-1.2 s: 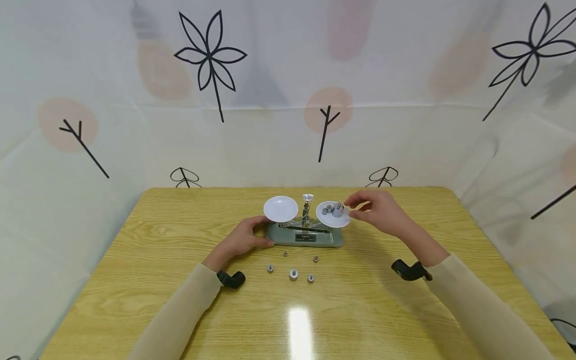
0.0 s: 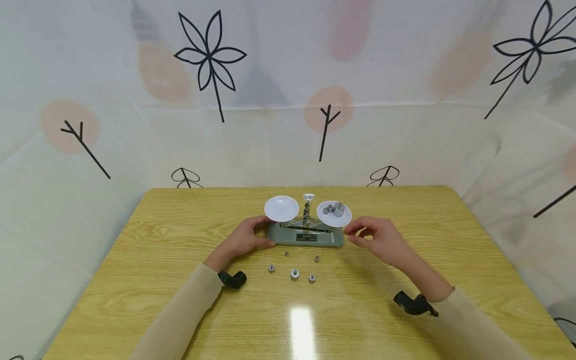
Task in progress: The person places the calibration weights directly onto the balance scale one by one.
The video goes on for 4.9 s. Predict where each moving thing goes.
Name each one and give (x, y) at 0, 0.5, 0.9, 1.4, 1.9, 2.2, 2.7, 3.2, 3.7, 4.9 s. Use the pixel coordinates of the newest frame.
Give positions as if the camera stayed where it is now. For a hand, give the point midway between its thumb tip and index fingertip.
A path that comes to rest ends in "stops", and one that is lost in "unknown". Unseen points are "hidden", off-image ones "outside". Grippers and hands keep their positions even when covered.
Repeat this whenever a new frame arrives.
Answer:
small silver calibration weight: (317, 259) (317, 259) (317, 259) (317, 259) (316, 261) (317, 265) (319, 269) (319, 265) (325, 254) (334, 242)
right hand: (356, 238) (345, 249) (335, 254) (328, 259) (326, 263) (325, 269) (326, 272) (328, 267) (334, 256) (343, 244)

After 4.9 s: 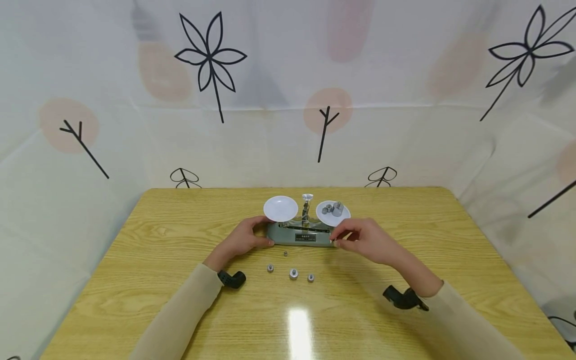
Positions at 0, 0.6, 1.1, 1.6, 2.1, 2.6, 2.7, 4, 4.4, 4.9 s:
small silver calibration weight: (333, 242) (338, 221) stops
right hand: (342, 244) (347, 223) (346, 220) (344, 222) (352, 217) (365, 213) (366, 215) (346, 233) stops

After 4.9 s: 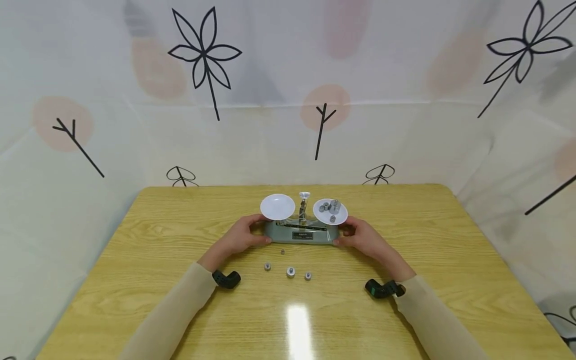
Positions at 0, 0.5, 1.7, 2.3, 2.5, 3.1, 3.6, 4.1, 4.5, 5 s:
medium silver calibration weight: (267, 266) (267, 266) (267, 266) (268, 265) (268, 266) (267, 264) (266, 261) (263, 252) (258, 241) (258, 223)
left hand: (280, 231) (273, 236) (280, 266) (279, 269) (278, 269) (278, 269) (276, 266) (272, 256) (268, 243) (266, 225)

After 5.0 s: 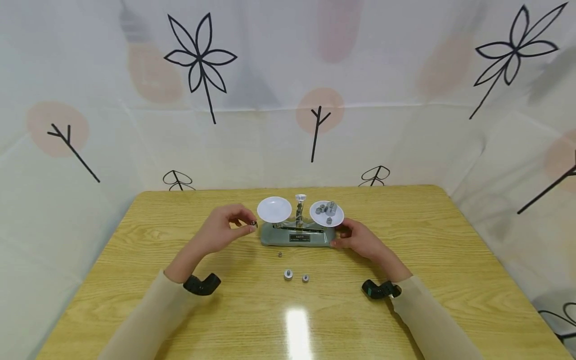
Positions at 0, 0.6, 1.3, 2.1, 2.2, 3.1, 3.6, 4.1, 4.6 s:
medium silver calibration weight: (255, 225) (262, 211) (274, 207) (277, 212) stops
left hand: (263, 227) (272, 213) (283, 210) (286, 213) (286, 214) (275, 218) (269, 230) (281, 254) (292, 269)

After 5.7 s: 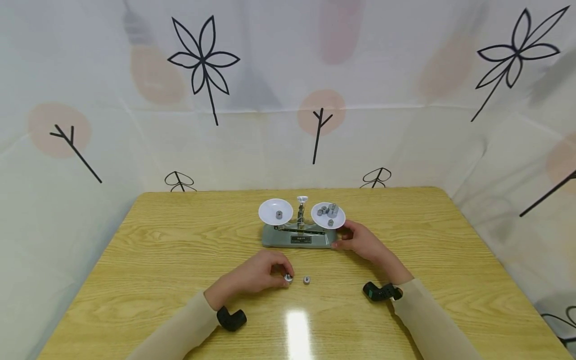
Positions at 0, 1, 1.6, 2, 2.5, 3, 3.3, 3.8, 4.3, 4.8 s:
large silver calibration weight: (289, 277) (281, 267) (271, 250) (267, 234) (267, 218) (272, 212) stops
left hand: (299, 282) (292, 271) (281, 255) (278, 239) (278, 222) (282, 214) (282, 215) (282, 215) (279, 214) (271, 218)

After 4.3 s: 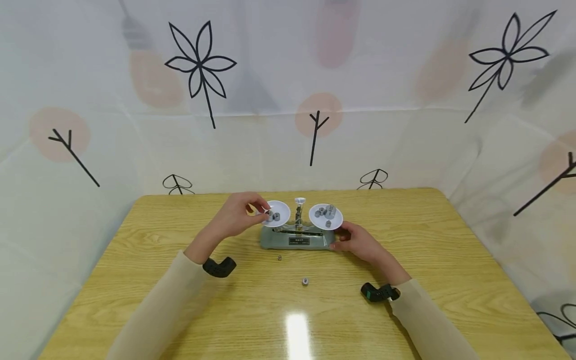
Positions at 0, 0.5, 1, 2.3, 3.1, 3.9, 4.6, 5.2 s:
tiny silver calibration weight: (279, 258) (279, 258) (279, 258) (279, 259) (277, 262) (278, 264) (269, 256) (255, 240)
left hand: (277, 216) (268, 219) (270, 236) (287, 260) (287, 266) (286, 265) (277, 257) (262, 242)

